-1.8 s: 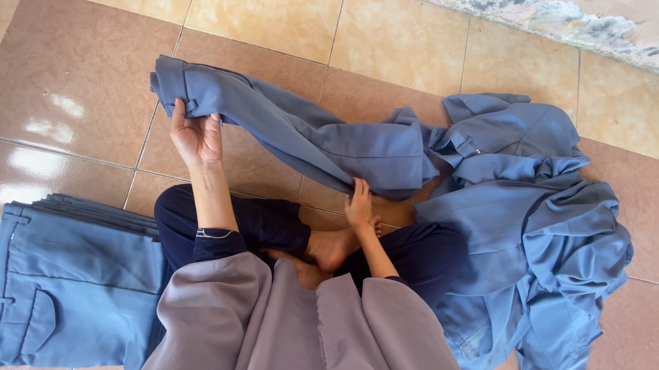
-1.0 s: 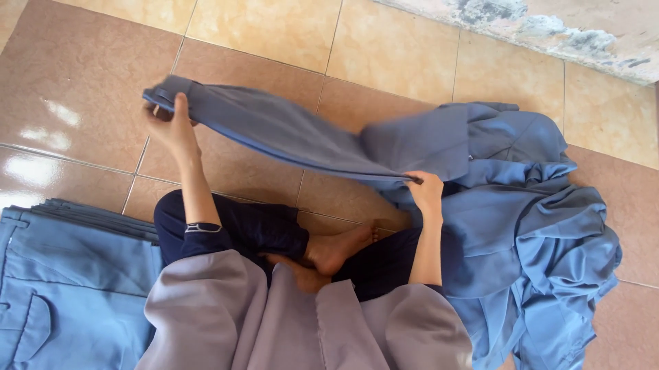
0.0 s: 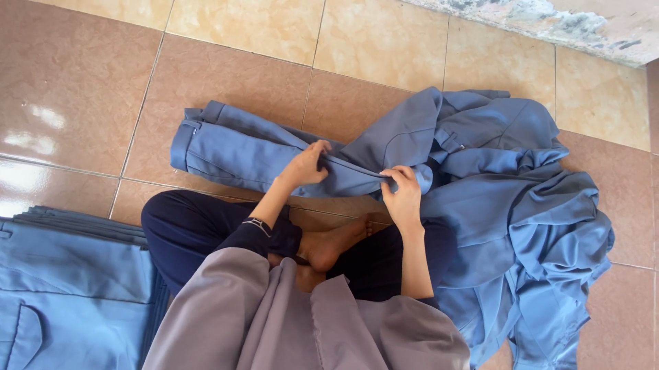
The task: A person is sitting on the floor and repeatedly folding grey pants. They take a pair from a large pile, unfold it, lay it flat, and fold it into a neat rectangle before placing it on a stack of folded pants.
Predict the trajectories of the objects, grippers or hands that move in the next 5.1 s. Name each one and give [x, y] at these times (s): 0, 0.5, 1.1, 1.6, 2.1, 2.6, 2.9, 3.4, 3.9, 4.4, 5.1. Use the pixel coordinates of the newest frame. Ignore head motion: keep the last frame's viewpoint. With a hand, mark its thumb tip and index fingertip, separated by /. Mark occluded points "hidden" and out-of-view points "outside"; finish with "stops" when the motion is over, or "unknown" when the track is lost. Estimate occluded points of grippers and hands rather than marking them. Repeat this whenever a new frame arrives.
blue-grey pants: [309, 154] [310, 143] [289, 123] [228, 100] [271, 118] [231, 72] [270, 135] [272, 129] [218, 120] [224, 124] [224, 126]
left hand: [326, 171]/[330, 148] [285, 136]/[292, 126] [261, 87]/[271, 73] [171, 71]/[172, 53] [190, 87]/[197, 92] [182, 69]/[83, 21] [192, 177]/[183, 172] [281, 182]/[282, 157] [212, 169]/[203, 144] [252, 177]/[244, 161] [245, 171]/[242, 168]
right hand: [384, 181]/[383, 175] [373, 183]/[375, 171] [353, 166]/[379, 143] [372, 171]/[371, 163] [433, 162]/[430, 158] [487, 149]/[488, 132] [391, 185]/[388, 177] [384, 194]/[394, 172] [367, 187]/[367, 176] [365, 179]/[370, 167] [364, 173]/[366, 164]

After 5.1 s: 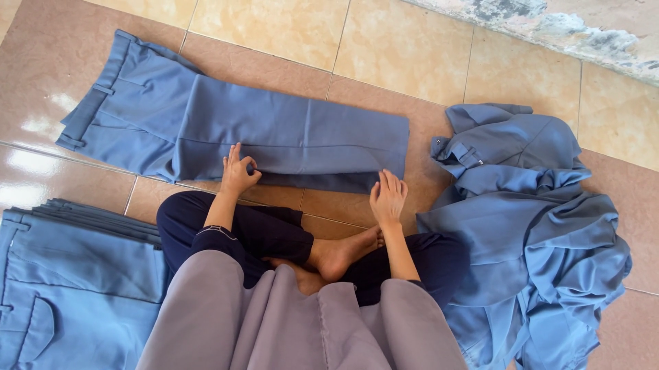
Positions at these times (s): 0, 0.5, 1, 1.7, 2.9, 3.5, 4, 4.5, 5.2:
blue-grey pants: [239, 127] [240, 128] [238, 129] [254, 141] [243, 131] [238, 128] [226, 128] [220, 126] [280, 138]
left hand: [256, 173]/[254, 170] [252, 173]/[245, 172] [258, 174]/[252, 171] [268, 177]/[259, 166] [350, 183]/[342, 170] [329, 179]/[324, 172] [264, 161]/[259, 155] [238, 167]/[226, 159] [258, 166]/[246, 154]
right hand: [377, 183]/[379, 174] [380, 195]/[393, 186] [384, 191]/[403, 185] [454, 186]/[453, 184] [370, 194]/[382, 186] [370, 193]/[380, 184] [342, 203]/[351, 183] [335, 189]/[346, 180] [412, 185]/[414, 175]

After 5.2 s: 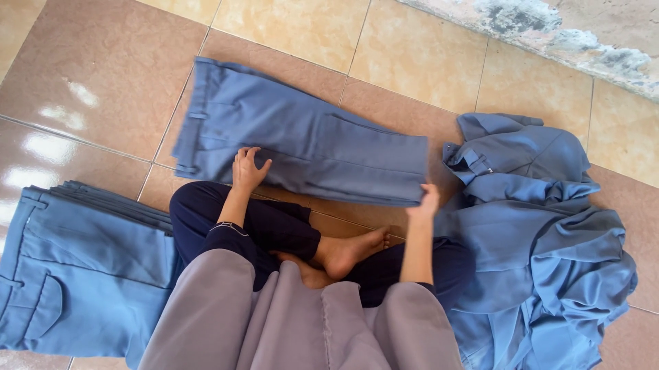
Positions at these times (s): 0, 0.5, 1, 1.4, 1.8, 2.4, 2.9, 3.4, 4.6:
blue-grey pants: [293, 136] [339, 148] [334, 149] [335, 147] [334, 146] [333, 147] [327, 143] [322, 142] [300, 137]
left hand: [270, 162]/[259, 149] [255, 161]/[237, 156] [261, 164]/[240, 161] [260, 154]/[249, 145] [254, 138]/[234, 127] [249, 150]/[231, 143] [360, 186]/[355, 189] [343, 176]/[342, 171] [306, 205]/[304, 174]
right hand: [421, 189]/[424, 180] [433, 192]/[441, 179] [384, 199]/[397, 180] [386, 199]/[397, 180] [385, 198]/[400, 180] [385, 200]/[396, 196] [374, 190]/[380, 184] [364, 192]/[374, 183] [341, 212]/[333, 194]

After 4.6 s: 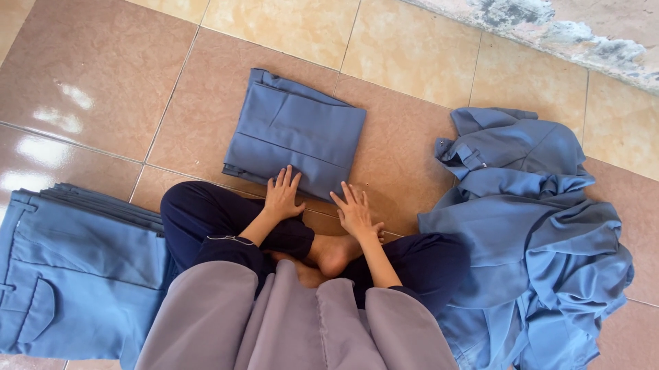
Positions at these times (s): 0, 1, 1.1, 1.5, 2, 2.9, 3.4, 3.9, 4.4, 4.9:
blue-grey pants: [295, 137] [313, 145] [318, 150] [319, 151] [333, 145] stops
left hand: [303, 206]/[300, 174] [294, 198]/[301, 178] [293, 196]/[302, 178] [311, 204]/[320, 179] [310, 200]/[326, 171] [288, 174]/[271, 167] [294, 176]/[292, 167] [291, 177]/[279, 171] [291, 173]/[281, 182] [292, 169]/[281, 172]
right hand: [339, 211]/[330, 194] [318, 213]/[316, 213] [310, 214]/[309, 213] [357, 185]/[371, 170] [356, 195]/[370, 194] [355, 194]/[362, 189] [350, 199]/[356, 179] [350, 195]/[356, 188] [350, 193]/[356, 185] [353, 185]/[358, 182]

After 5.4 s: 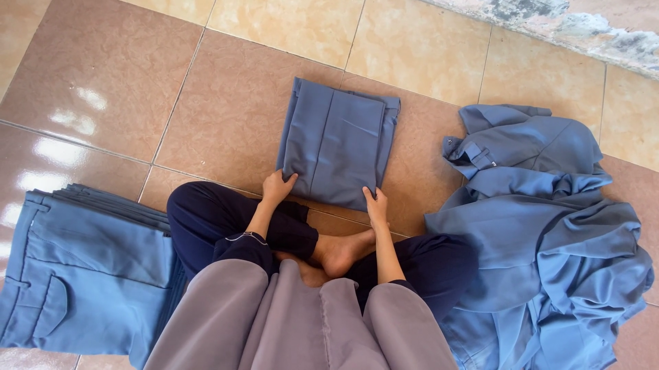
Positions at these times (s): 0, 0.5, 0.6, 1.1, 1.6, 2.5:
right hand: [364, 185]/[366, 182] [358, 192]/[365, 181] [357, 191]/[365, 180] [355, 190]/[361, 183] [355, 195]/[365, 189] [365, 186]/[377, 180]

